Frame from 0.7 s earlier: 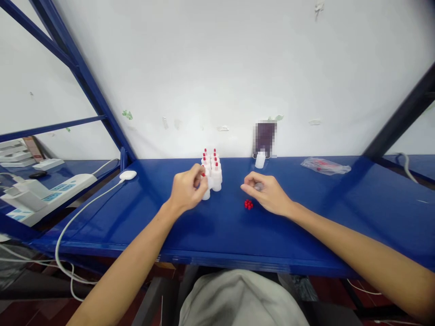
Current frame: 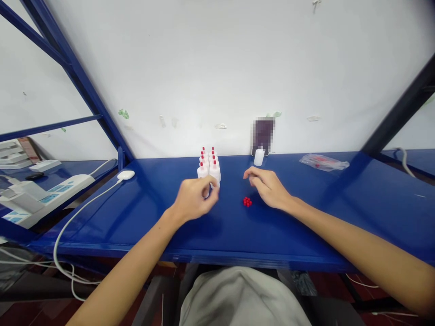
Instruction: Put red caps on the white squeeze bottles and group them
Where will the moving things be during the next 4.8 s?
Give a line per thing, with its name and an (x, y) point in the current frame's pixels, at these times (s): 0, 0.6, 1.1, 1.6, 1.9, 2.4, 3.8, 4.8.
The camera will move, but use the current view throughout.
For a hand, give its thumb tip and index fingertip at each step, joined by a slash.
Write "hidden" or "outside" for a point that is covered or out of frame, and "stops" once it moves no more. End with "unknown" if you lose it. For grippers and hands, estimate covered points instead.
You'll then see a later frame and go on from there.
white squeeze bottle: (259, 157) (259, 157) (259, 157) (259, 157) (259, 157) (259, 157) (258, 158) (252, 179)
white squeeze bottle: (261, 184) (259, 186) hidden hidden hidden hidden (202, 184) (202, 184)
left hand: (216, 189)/(216, 189) (243, 197)/(242, 196) (248, 195)/(249, 191) (246, 199)/(249, 195) (249, 199)/(253, 194) (248, 198)/(254, 194) (237, 204)/(239, 198) (240, 186)/(239, 186)
right hand: (252, 178)/(245, 181) (253, 178)/(254, 186) (247, 186)/(242, 190) (243, 193)/(241, 192) (250, 193)/(241, 192) (246, 191)/(241, 189) (257, 148)/(255, 143) (246, 183)/(245, 183)

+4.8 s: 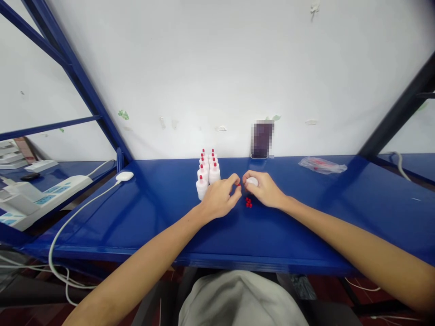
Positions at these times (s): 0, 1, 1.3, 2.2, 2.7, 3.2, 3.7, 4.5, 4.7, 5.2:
white squeeze bottle: (252, 182) (209, 173) (196, 170) (202, 178) (202, 182) stops
white squeeze bottle: hidden hidden hidden (256, 179) (251, 180) (251, 184) (250, 189) (221, 208) (216, 198) hidden
small red cap: (239, 184) (205, 169) (195, 164) (200, 167) (201, 172) stops
small red cap: hidden hidden hidden hidden hidden hidden hidden (219, 202) (215, 192) hidden
left hand: (240, 189)/(239, 189) (243, 193)/(247, 189) (203, 170)/(200, 173) (201, 171)/(196, 173) (251, 209)/(243, 205) (241, 189)/(243, 187) (241, 194)/(244, 192) (220, 204)/(216, 204) (215, 198)/(211, 192) (248, 206)/(250, 203)
right hand: (246, 185)/(245, 186) (241, 187)/(245, 196) (242, 179)/(250, 193) (253, 168)/(250, 178) (247, 172)/(245, 177) (244, 181)/(252, 192) (240, 188)/(243, 198) (250, 196)/(246, 196) (254, 199)/(249, 198) (256, 206)/(252, 208)

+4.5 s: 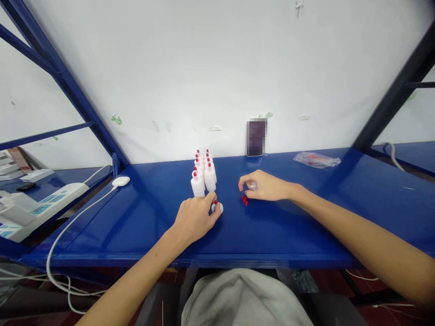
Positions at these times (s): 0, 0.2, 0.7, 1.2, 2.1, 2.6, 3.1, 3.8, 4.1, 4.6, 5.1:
white squeeze bottle: (217, 208) (213, 198) hidden hidden hidden hidden hidden hidden hidden hidden hidden
white squeeze bottle: (252, 186) (254, 186) (253, 192) (259, 182) hidden hidden hidden (213, 194) (210, 191) stops
small red cap: (215, 202) (211, 192) hidden hidden hidden hidden hidden hidden hidden hidden hidden
small red cap: hidden hidden hidden (245, 188) hidden hidden hidden (211, 188) stops
left hand: (216, 204)/(213, 204) (212, 198)/(208, 193) (243, 204)/(245, 201) (241, 194)/(240, 196) (241, 192)/(242, 191) (243, 196)/(246, 193) (242, 195)/(245, 191) (210, 192)/(211, 187) (239, 205)/(243, 199) (241, 191)/(244, 189) (242, 189)/(246, 186)
right hand: (245, 194)/(242, 194) (249, 197)/(245, 196) (252, 204)/(248, 206) (245, 192)/(247, 189) (241, 191)/(240, 191) (244, 194)/(239, 195) (241, 192)/(238, 194) (237, 183)/(246, 182) (248, 172)/(243, 180) (244, 174)/(245, 188) (241, 185)/(240, 184)

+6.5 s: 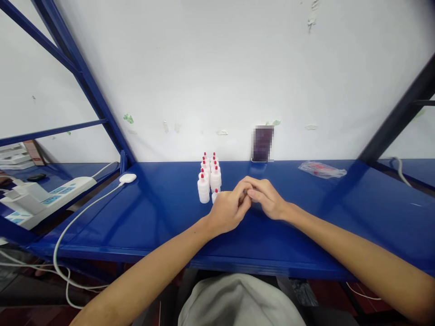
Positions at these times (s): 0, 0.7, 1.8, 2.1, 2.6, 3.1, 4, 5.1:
left hand: (249, 196)/(253, 193) (214, 191)/(215, 187) (243, 208)/(241, 207) (242, 211)/(241, 211) (240, 213)/(246, 209) (236, 205)/(240, 201) (236, 207)/(242, 197) (242, 215)/(235, 215)
right hand: (247, 191)/(244, 196) (250, 196)/(246, 197) (238, 203)/(236, 201) (241, 210)/(234, 206) (246, 209)/(234, 196) (239, 203)/(231, 190) (241, 204)/(241, 204) (240, 210)/(234, 208)

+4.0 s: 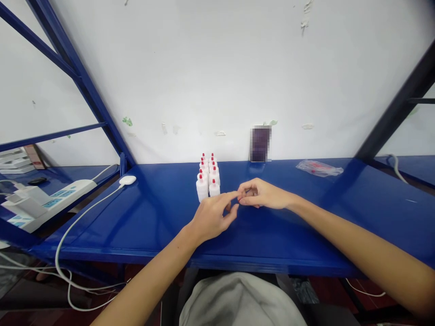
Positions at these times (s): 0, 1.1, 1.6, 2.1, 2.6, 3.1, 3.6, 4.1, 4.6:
white squeeze bottle: hidden hidden hidden hidden (238, 208) (236, 205) (233, 203) (214, 180) (214, 181)
small red cap: (239, 198) hidden hidden hidden hidden hidden (229, 199) (212, 172) (212, 172)
left hand: (235, 206)/(240, 196) (240, 215)/(235, 214) (236, 215)/(233, 215) (238, 214)/(232, 216) (235, 205)/(235, 206) (236, 204)/(235, 205) (232, 199)/(232, 198) (217, 175)/(214, 175) (217, 176)/(214, 177)
right hand: (240, 203)/(240, 203) (238, 210)/(233, 207) (238, 211)/(228, 207) (237, 210)/(225, 203) (233, 207)/(228, 191) (230, 204)/(226, 194) (233, 197)/(226, 201) (236, 191)/(236, 196) (234, 195)/(235, 203)

